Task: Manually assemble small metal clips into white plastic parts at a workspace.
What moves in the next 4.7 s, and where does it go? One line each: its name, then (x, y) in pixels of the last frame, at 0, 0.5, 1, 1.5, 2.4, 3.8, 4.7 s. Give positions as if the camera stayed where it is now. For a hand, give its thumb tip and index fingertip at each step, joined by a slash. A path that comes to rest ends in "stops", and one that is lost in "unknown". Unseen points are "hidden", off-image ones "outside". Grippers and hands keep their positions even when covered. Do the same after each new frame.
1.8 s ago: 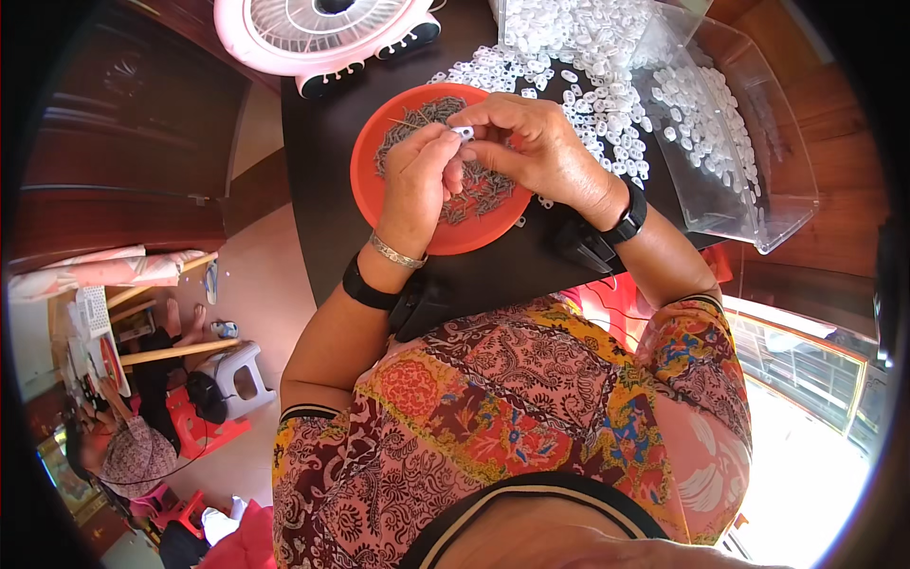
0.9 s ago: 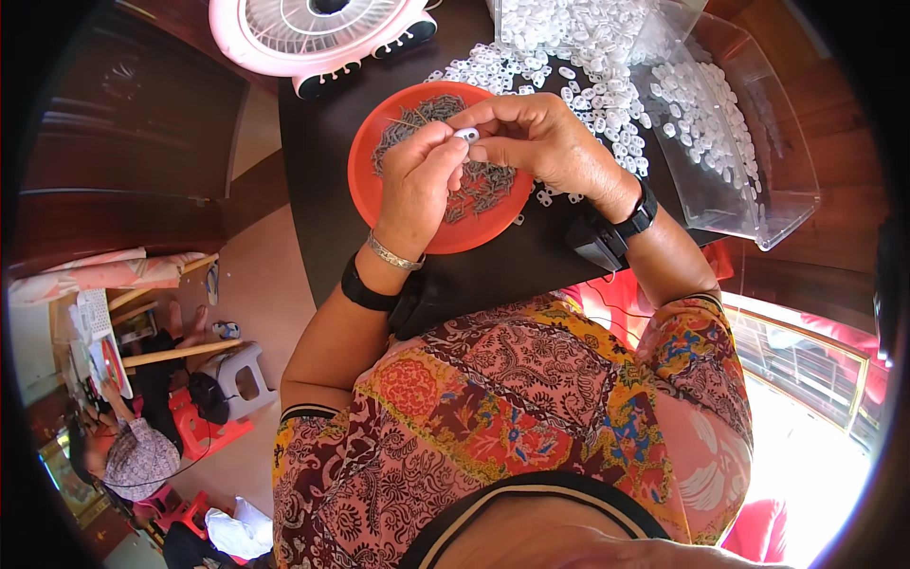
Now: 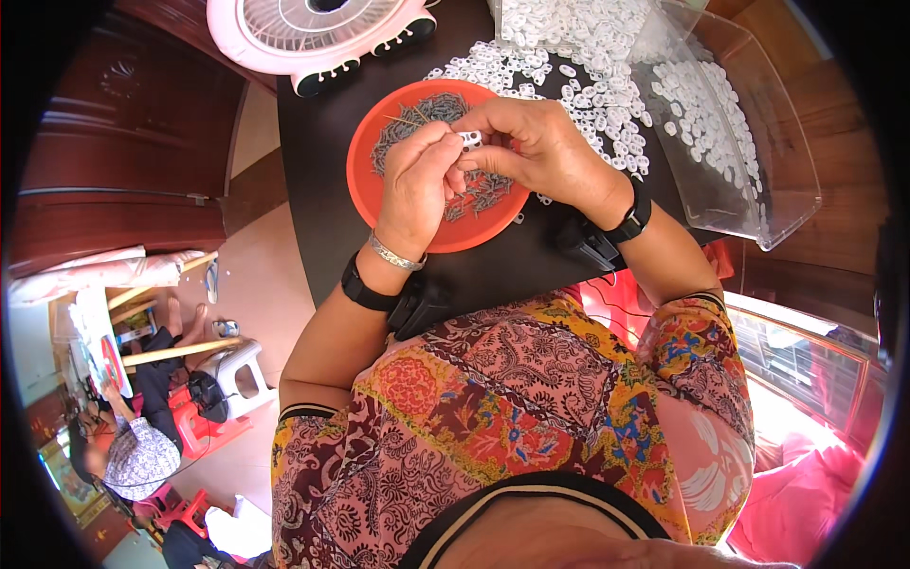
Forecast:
white plastic base piece: hidden hidden hidden hidden hidden (461, 132) (430, 115)
left hand: (451, 136)/(461, 161) (454, 140)/(466, 169) (452, 141)/(465, 162) (451, 137)/(465, 153) (457, 134)/(467, 154) (458, 135)/(464, 152) (421, 116)/(437, 137)
right hand: (467, 161)/(465, 134) (468, 165)/(468, 142) (470, 164)/(466, 142) (705, 24)/(724, 4) (545, 79)/(549, 73) (479, 146)/(468, 124) (468, 161)/(467, 152)

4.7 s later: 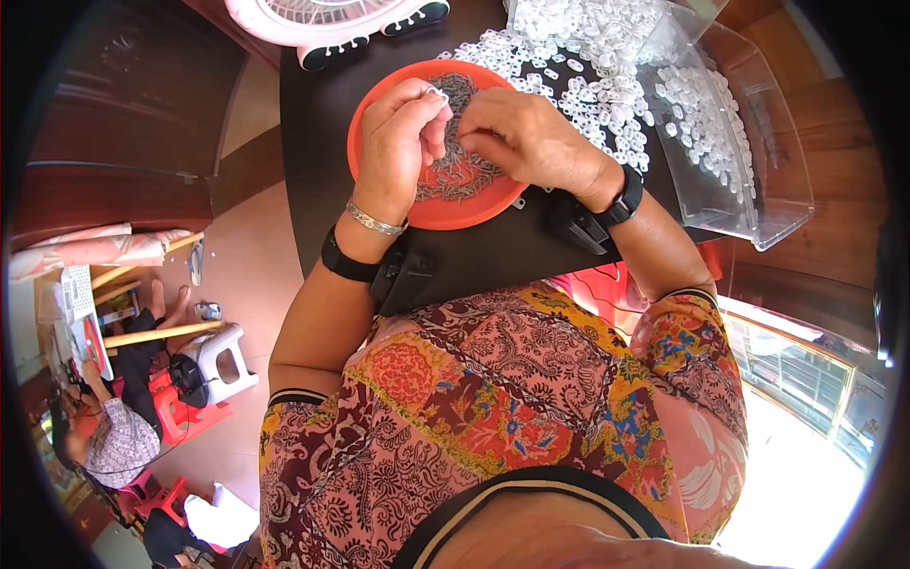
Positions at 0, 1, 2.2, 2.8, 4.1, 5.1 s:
white plastic base piece: (439, 95) (463, 108) (473, 114) (469, 116) (462, 109) (457, 110)
left hand: (430, 96)/(444, 117) (459, 108)/(468, 131) (470, 117)/(476, 137) (468, 118)/(475, 141) (460, 110)/(469, 132) (452, 110)/(465, 131)
right hand: (473, 145)/(472, 135) (481, 99)/(493, 117) (485, 96)/(476, 106) (479, 96)/(478, 110) (570, 66)/(573, 60) (491, 96)/(481, 89)

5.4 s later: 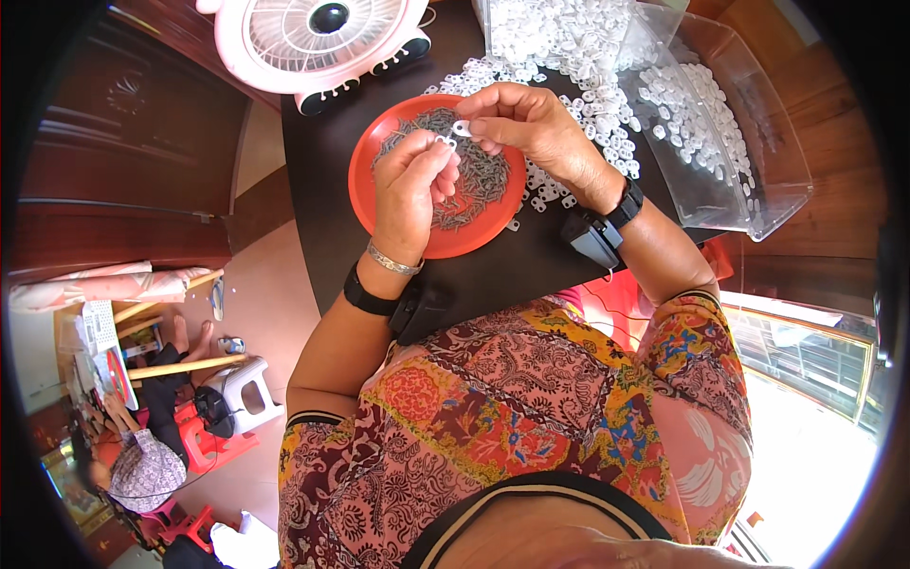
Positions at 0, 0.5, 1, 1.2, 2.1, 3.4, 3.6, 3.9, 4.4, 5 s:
white oval plastic cover: (462, 128) (463, 129) (465, 129) (463, 131) (453, 140) (465, 153) (464, 159) (462, 140) hidden hidden
left hand: (442, 144)/(454, 162) (437, 140)/(455, 163) (447, 148)/(452, 167) (449, 148)/(453, 171) (450, 149)/(460, 166) (444, 151)/(464, 164) (442, 153)/(462, 172) (434, 146)/(458, 155) (392, 127)/(415, 128) (406, 129)/(427, 135)
right hand: (475, 126)/(460, 117) (466, 145)/(450, 135) (475, 124)/(462, 119) unknown

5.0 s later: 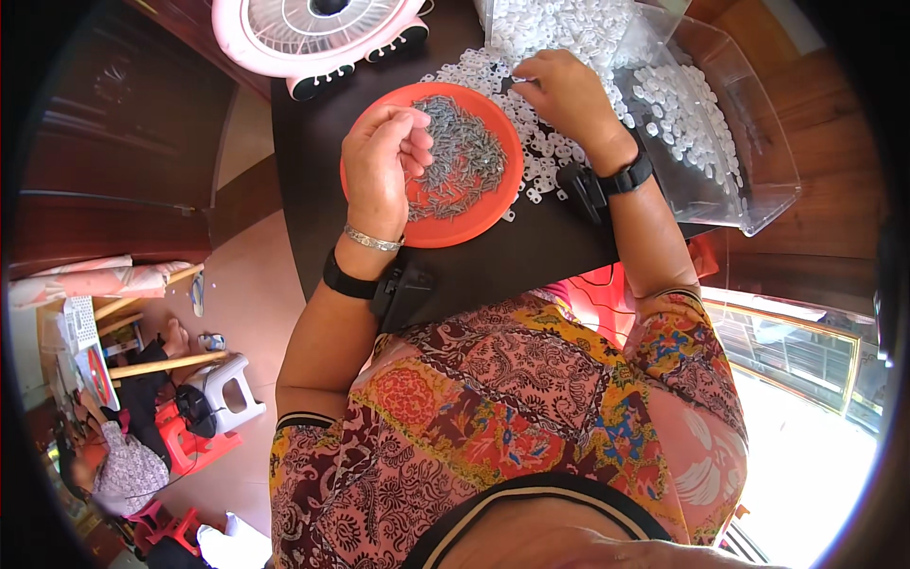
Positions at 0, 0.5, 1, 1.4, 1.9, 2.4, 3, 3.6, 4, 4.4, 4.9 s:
white plastic base piece: hidden hidden (450, 135) (421, 128) hidden hidden (411, 113) (363, 108) (396, 73) (434, 76) (433, 82)
left hand: (403, 114)/(424, 122) (421, 120)/(442, 130) (455, 143)/(462, 154) (416, 119)/(428, 135) (443, 127)/(452, 146) (449, 137)/(456, 154) (400, 110)/(415, 129) (360, 108)/(370, 109) (393, 75)/(402, 83) (425, 75)/(435, 87) (426, 82)/(435, 91)
right hand: (519, 86)/(521, 79) (505, 88)/(505, 88) (458, 133)/(453, 129) (462, 173)/(449, 149) (461, 151)/(462, 127) (468, 153)/(454, 129) (466, 180)/(456, 168) (453, 155)/(449, 148) (466, 139)/(463, 131) (480, 107)/(472, 99) (458, 90)/(447, 85)

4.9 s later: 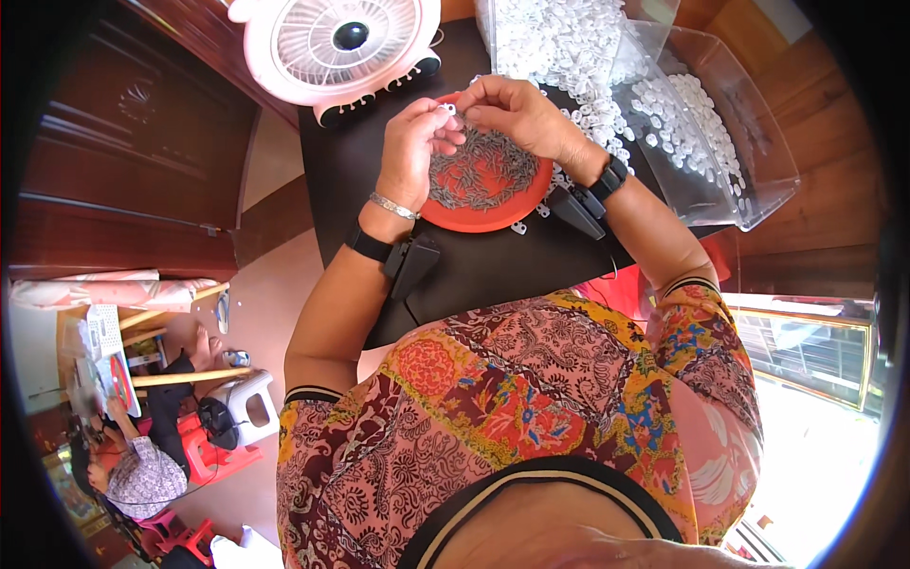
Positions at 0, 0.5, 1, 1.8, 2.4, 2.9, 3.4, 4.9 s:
white plastic base piece: (448, 110) (465, 125) (462, 126) (466, 125) (467, 128) (467, 130) hidden hidden
left hand: (442, 110)/(450, 118) (454, 123)/(467, 134) (453, 125)/(464, 133) (460, 126)/(468, 139) (461, 131)/(466, 142) stops
right hand: (471, 116)/(461, 112) (475, 118)/(469, 110) (478, 114)/(472, 108) (478, 117)/(476, 112) (480, 114)/(477, 108) (477, 118)/(474, 112) (473, 125)/(468, 121) (523, 98)/(520, 89)

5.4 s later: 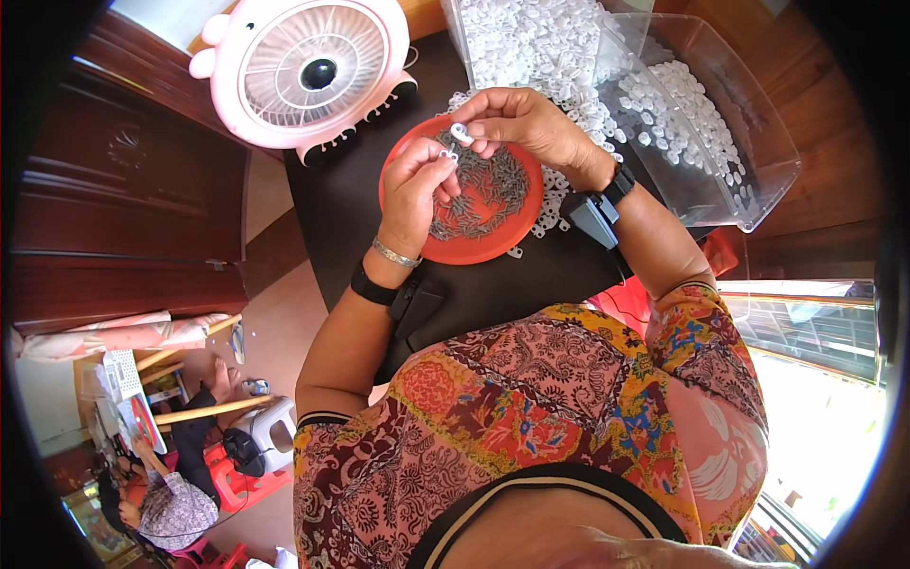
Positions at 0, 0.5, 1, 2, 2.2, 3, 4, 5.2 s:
white oval plastic cover: (461, 134) (450, 141) (455, 139) (449, 147) (445, 147) (453, 156) hidden hidden
right hand: (471, 130)/(455, 121) (458, 140)/(454, 135) (465, 133)/(456, 129) (459, 159)/(447, 144) (456, 167)/(448, 146) (452, 172)/(444, 149) (572, 41)/(571, 29) (469, 151)/(472, 148)

